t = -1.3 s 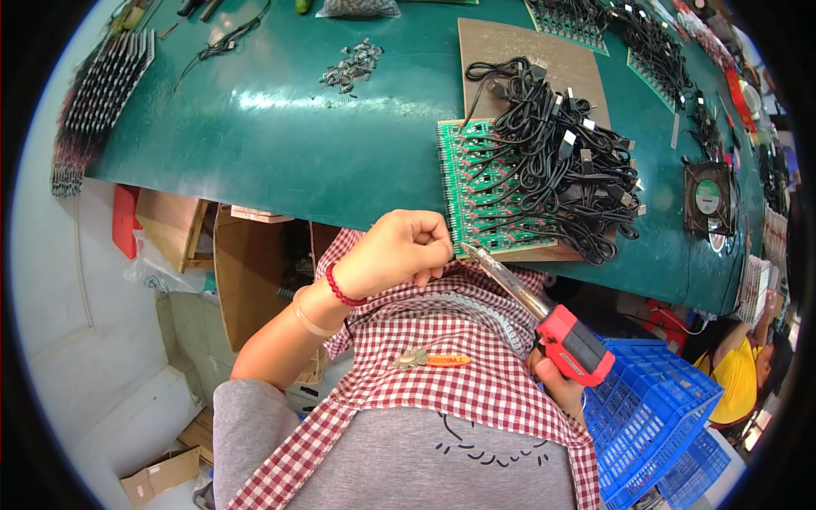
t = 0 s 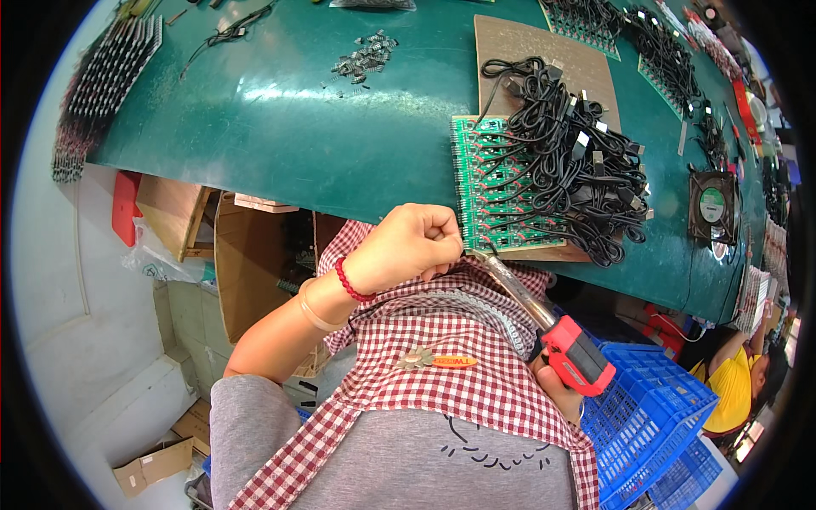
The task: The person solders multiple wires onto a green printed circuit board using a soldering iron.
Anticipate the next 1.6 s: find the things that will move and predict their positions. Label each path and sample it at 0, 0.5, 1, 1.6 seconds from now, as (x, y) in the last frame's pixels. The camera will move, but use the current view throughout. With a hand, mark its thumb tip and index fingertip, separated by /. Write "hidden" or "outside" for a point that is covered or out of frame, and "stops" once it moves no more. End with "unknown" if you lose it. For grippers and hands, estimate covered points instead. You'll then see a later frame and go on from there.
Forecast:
red soldering gun: (565, 342) (638, 312) (647, 106) (637, 99)
left hand: (459, 249)/(451, 256) (438, 199)/(436, 176) (488, 127)/(487, 130) (482, 127)/(491, 124)
right hand: (534, 370)/(538, 366) (611, 348)/(610, 310) (648, 126)/(614, 99) (642, 118)/(609, 97)

